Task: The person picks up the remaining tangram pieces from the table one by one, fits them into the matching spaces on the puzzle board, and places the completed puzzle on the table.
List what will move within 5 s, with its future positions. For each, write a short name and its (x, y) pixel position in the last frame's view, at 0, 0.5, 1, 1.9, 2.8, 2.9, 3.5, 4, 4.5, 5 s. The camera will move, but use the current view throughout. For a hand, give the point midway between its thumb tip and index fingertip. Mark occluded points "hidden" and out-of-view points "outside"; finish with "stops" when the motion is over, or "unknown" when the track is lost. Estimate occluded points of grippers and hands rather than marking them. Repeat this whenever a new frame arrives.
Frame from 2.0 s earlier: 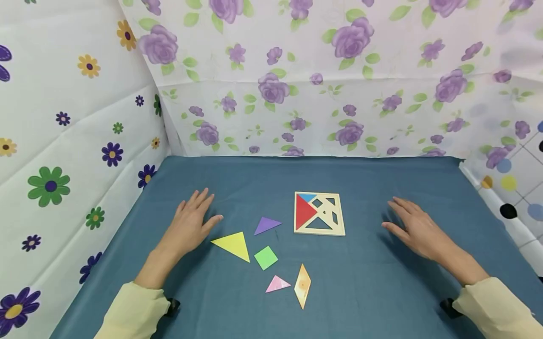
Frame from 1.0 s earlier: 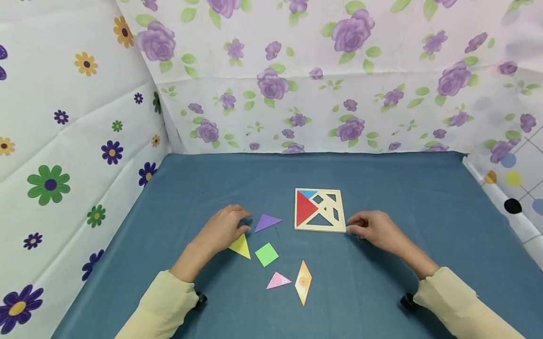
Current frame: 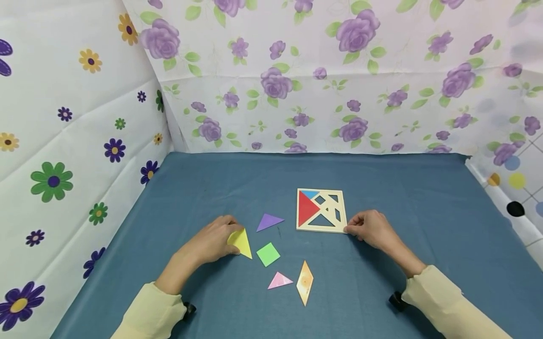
large yellow tangram triangle: (239, 241) (240, 241) (241, 241) (239, 241) (244, 234) (244, 232) (258, 213) (282, 205) (304, 205) (318, 208)
left hand: (239, 239) (241, 238) (241, 237) (238, 231) (241, 226) (240, 223) (255, 206) (278, 198) (299, 196) (312, 198)

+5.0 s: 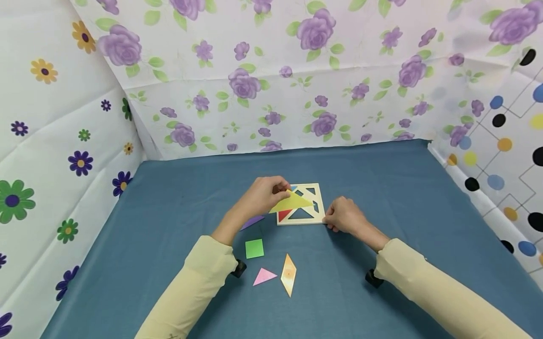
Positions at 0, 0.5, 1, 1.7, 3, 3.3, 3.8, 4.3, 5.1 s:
large yellow tangram triangle: (293, 202) (300, 204) (302, 207) (303, 214) stops
left hand: (287, 193) (294, 195) (297, 199) stops

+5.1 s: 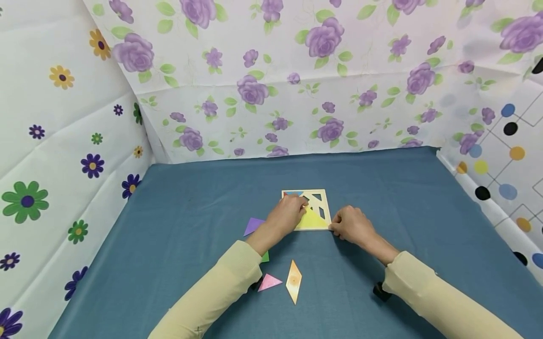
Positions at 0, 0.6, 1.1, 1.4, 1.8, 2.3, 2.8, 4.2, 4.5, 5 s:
left hand: (303, 208) (301, 210) (300, 212) (301, 212) (299, 214) (301, 214) (300, 212) (296, 236) (297, 245) (298, 260)

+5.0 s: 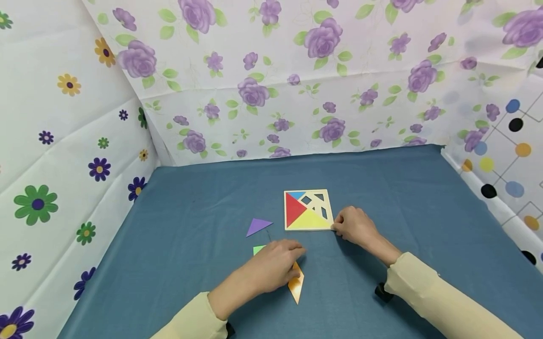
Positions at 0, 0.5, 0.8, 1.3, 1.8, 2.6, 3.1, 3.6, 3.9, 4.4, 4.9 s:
orange tangram parallelogram: (296, 283) (296, 283) (297, 283) (298, 283) (297, 283) (295, 282) (297, 279) (306, 255) (307, 239) (305, 221) (306, 212)
left hand: (300, 260) (296, 269) (296, 274) (295, 273) (295, 274) (290, 274) (290, 267) (299, 245) (300, 231) (301, 211) (300, 197)

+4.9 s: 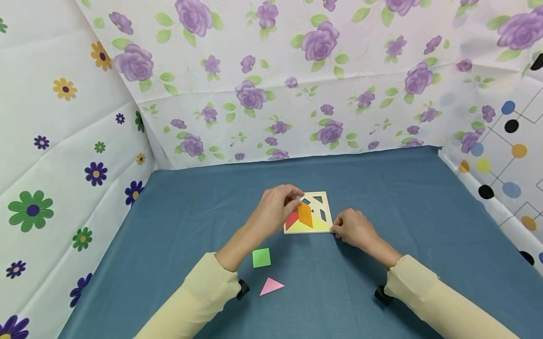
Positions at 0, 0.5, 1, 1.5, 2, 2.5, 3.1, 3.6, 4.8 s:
orange tangram parallelogram: (305, 215) (309, 207) (313, 203) (317, 203) (323, 208) (325, 212) stops
left hand: (299, 200) (302, 195) (306, 190) (310, 191) (316, 195) (318, 197) stops

